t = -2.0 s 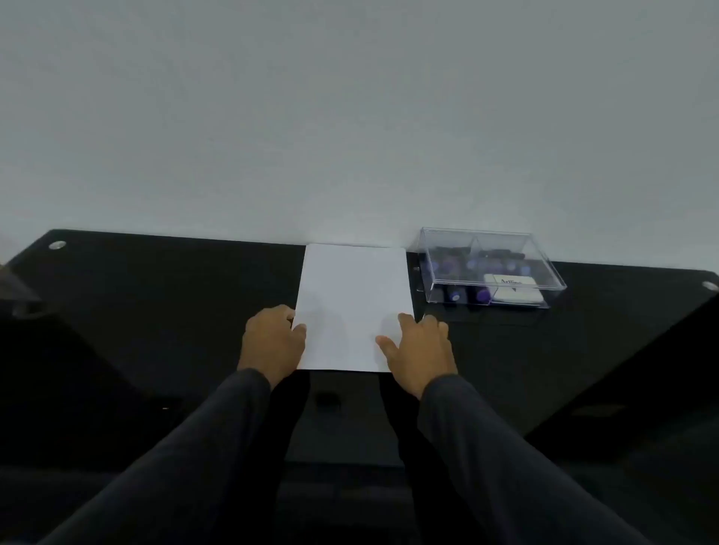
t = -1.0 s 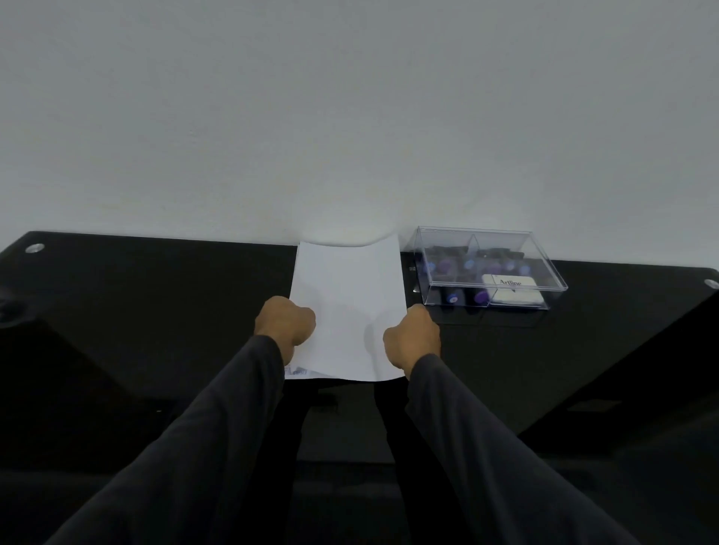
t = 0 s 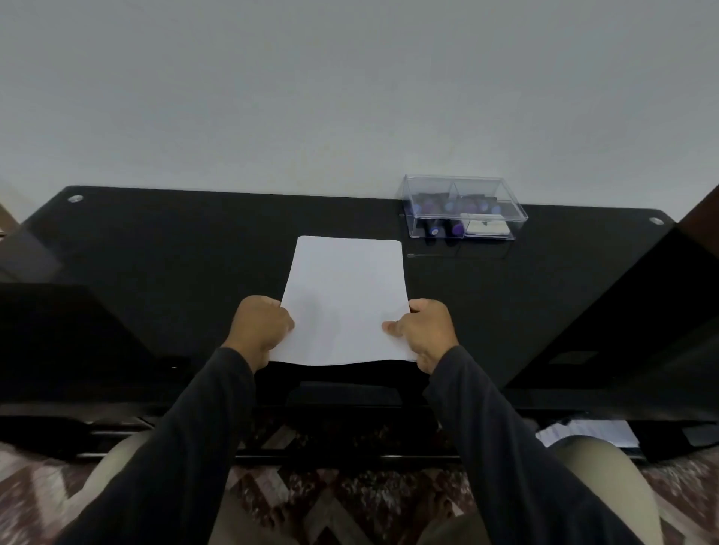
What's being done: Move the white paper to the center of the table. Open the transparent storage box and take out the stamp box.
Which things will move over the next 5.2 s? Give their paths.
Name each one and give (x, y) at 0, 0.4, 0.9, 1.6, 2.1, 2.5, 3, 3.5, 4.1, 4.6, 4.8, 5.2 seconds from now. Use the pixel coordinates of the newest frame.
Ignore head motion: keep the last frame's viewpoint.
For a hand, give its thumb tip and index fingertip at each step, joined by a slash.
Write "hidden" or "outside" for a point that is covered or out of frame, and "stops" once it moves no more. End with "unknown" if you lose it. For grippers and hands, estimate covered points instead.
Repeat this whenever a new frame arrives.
transparent storage box: (461, 214) (461, 214) (461, 214) (461, 214) (461, 214) (461, 214) (459, 210) (465, 231) (482, 293) (488, 324) (490, 328) (497, 331)
clear plastic lid: (462, 198) (462, 198) (462, 198) (462, 198) (462, 198) (462, 198) (462, 197) (468, 217) (491, 279) (499, 311) (501, 316) (504, 320)
white Artline ink pad: (485, 226) (485, 226) (485, 226) (485, 226) (485, 226) (485, 226) (485, 226) (487, 246) (508, 313) (516, 345) (519, 349) (530, 355)
left hand: (291, 329)/(288, 324) (270, 336)/(286, 333) (275, 332)/(282, 318) (357, 287)/(353, 262) (426, 224)/(419, 206) (443, 203)/(431, 194) (442, 202)/(430, 189) (449, 221)/(436, 205) (467, 286)/(447, 264) (474, 319)/(451, 290) (477, 324)/(453, 293) (481, 329)/(456, 298)
right hand: (383, 330)/(387, 316) (383, 339)/(389, 327) (387, 330)/(394, 321) (413, 293)/(437, 265) (485, 227)/(502, 210) (488, 202)/(499, 192) (483, 199)/(493, 191) (490, 216)/(501, 210) (522, 281)/(533, 269) (535, 316)/(546, 300) (537, 322)/(549, 305) (541, 328)/(552, 308)

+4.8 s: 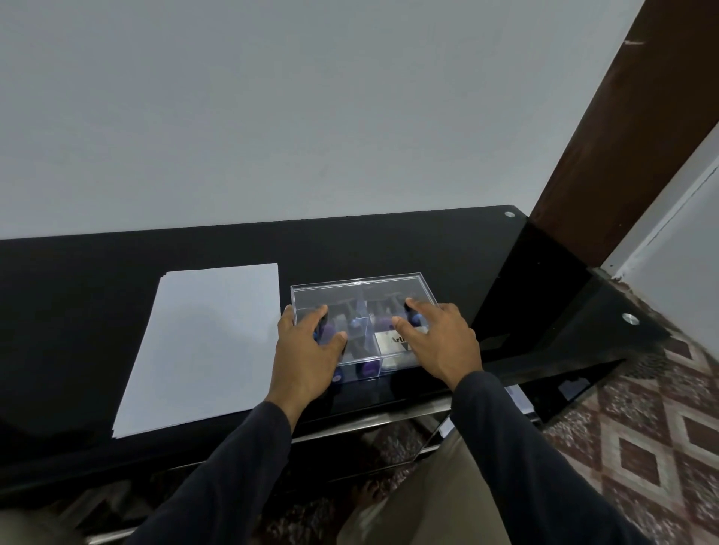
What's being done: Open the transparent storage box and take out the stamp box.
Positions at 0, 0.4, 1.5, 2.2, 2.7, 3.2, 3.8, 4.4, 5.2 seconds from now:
clear plastic lid: (366, 317) (369, 320) (366, 319) (249, 303) (118, 304) (98, 301) (106, 304) (108, 308) (96, 303)
left hand: (343, 328)/(322, 303) (346, 332)/(325, 307) (308, 311)/(304, 302) (173, 313)/(184, 287) (34, 305)/(34, 294) (17, 298)/(16, 289) (19, 307)/(26, 297) (22, 312)/(38, 301) (127, 312)/(118, 297)
right hand: (396, 316)/(411, 299) (400, 321)/(414, 301) (408, 301)/(421, 324) (305, 280)/(316, 286) (158, 278)/(180, 279) (127, 282)/(149, 290) (128, 285)/(151, 290) (130, 289)/(152, 292) (173, 302)/(197, 281)

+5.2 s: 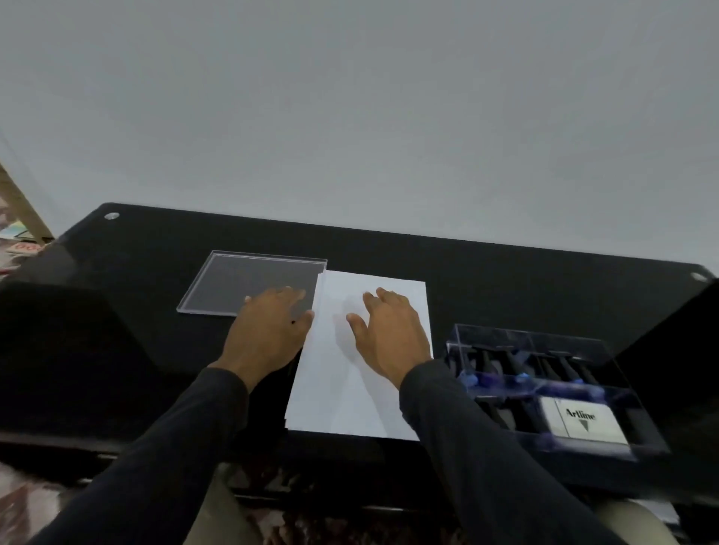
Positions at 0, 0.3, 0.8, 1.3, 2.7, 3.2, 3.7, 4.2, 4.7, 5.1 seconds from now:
white Artline ink pad: (583, 424) (583, 424) (583, 424) (583, 424) (576, 414) (578, 409) (580, 402) (579, 391) (516, 362) (413, 331)
left hand: (309, 310)/(299, 292) (401, 335)/(389, 310) (548, 383)/(550, 364) (581, 416)/(589, 404) (577, 418)/(561, 409) (573, 418)/(570, 403) (573, 395)/(580, 386) (568, 383)/(553, 364) (502, 352)/(499, 344) (388, 324)/(397, 322)
right hand: (352, 312)/(369, 293) (436, 335)/(444, 325) (583, 384)/(584, 379) (615, 424)/(620, 424) (631, 418)/(629, 418) (630, 417)/(616, 415) (644, 406)/(636, 393) (641, 402)/(648, 399) (569, 375)/(572, 368) (449, 332)/(447, 328)

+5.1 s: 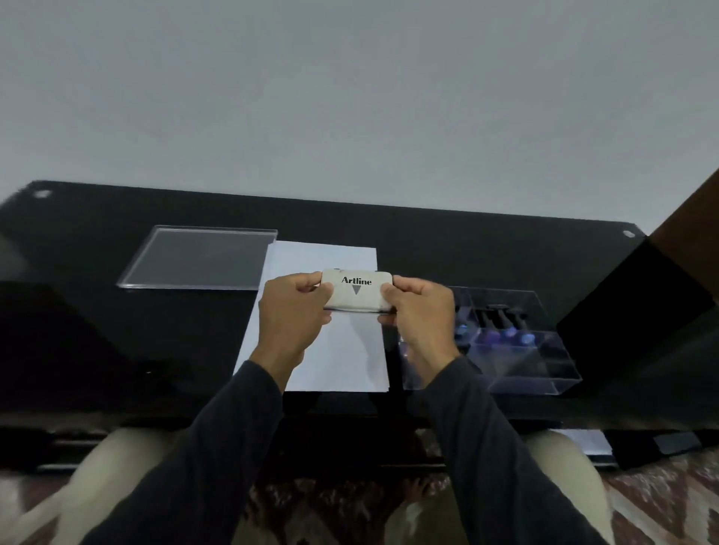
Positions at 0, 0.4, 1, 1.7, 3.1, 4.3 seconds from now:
white Artline ink pad: (356, 291) (254, 293) (170, 316) (176, 320) (176, 316) (179, 312)
left hand: (326, 283)/(333, 279) (219, 290)/(223, 279) (127, 313)/(135, 304) (132, 313)/(139, 310) (140, 342)/(118, 311) (137, 346)/(126, 318)
right hand: (385, 288)/(381, 282) (281, 285)/(281, 279) (181, 311)/(192, 296) (199, 317)/(196, 322) (201, 272)/(207, 293) (197, 331)/(201, 322)

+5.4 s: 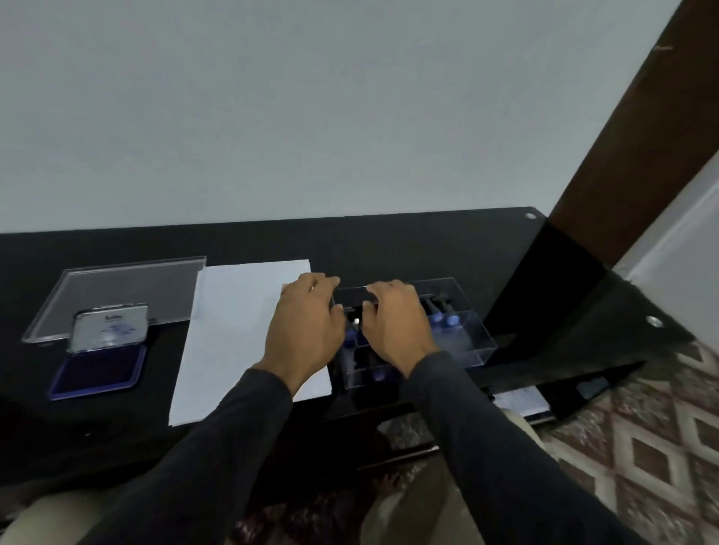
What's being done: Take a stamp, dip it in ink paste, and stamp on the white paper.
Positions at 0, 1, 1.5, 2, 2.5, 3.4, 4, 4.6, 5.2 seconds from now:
black stamp with purple knob: hidden hidden hidden (424, 296) (421, 298) (279, 291) (135, 320) (72, 347) (76, 354)
left hand: (337, 304)/(333, 277) (388, 308)/(386, 290) (388, 309)/(385, 292) (388, 309)/(386, 291) (389, 309)/(386, 290) (235, 314)/(225, 292) (89, 364)/(73, 340) (75, 392)/(43, 368) (73, 394)/(48, 372)
right hand: (367, 303)/(368, 298) (415, 303)/(423, 320) (411, 302)/(409, 313) (423, 299)/(418, 286) (420, 298)/(416, 285) (278, 286)/(277, 271) (136, 320)/(123, 298) (64, 339)/(66, 327) (69, 353)/(69, 342)

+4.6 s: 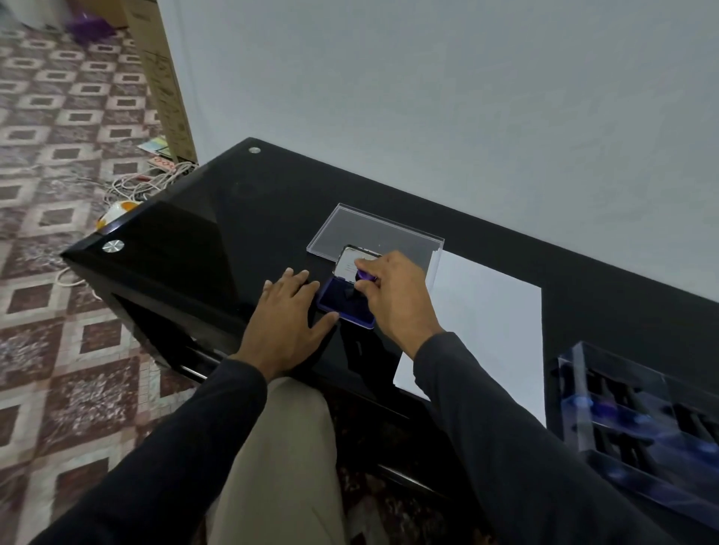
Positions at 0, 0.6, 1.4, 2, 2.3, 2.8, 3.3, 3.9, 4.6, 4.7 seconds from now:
right hand: (362, 273)/(361, 261) (354, 284)/(353, 273) (352, 284)/(352, 263) (355, 285)/(355, 267) (354, 290)/(355, 274) stops

